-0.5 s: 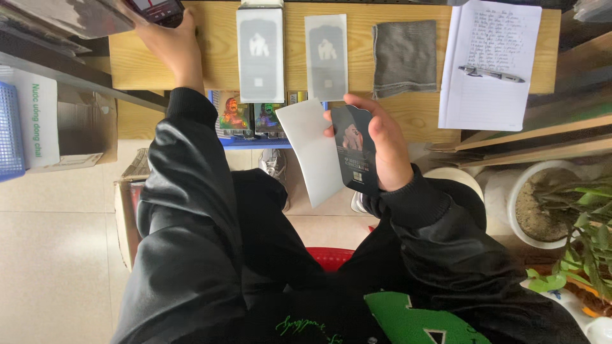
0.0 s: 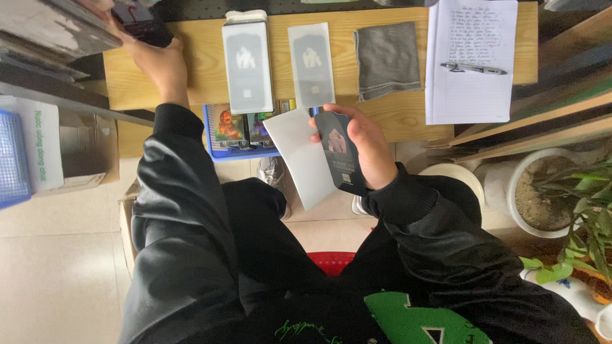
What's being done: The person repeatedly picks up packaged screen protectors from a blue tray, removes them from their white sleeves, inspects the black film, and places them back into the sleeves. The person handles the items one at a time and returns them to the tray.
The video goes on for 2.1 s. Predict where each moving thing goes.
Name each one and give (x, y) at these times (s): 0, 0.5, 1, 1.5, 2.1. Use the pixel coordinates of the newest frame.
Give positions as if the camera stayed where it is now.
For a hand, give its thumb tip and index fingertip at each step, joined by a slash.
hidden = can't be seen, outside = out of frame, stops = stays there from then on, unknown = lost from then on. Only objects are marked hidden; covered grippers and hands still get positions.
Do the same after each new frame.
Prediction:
black smartphone: (142, 24) (158, 49) stops
white paper sleeve: (299, 158) (315, 146) (325, 136) (312, 134) (336, 153)
black screen protector with gorilla print: (340, 152) (358, 142) (367, 138) (377, 139) (355, 131)
left hand: (178, 35)/(95, 3) (176, 54)/(121, 57) (326, 128)/(324, 114) (306, 136)/(297, 140) (352, 156)/(337, 156)
right hand: (353, 128)/(327, 114) (376, 112)/(344, 98) (391, 109)/(362, 90) (417, 118)/(374, 92) (351, 132)/(359, 97)

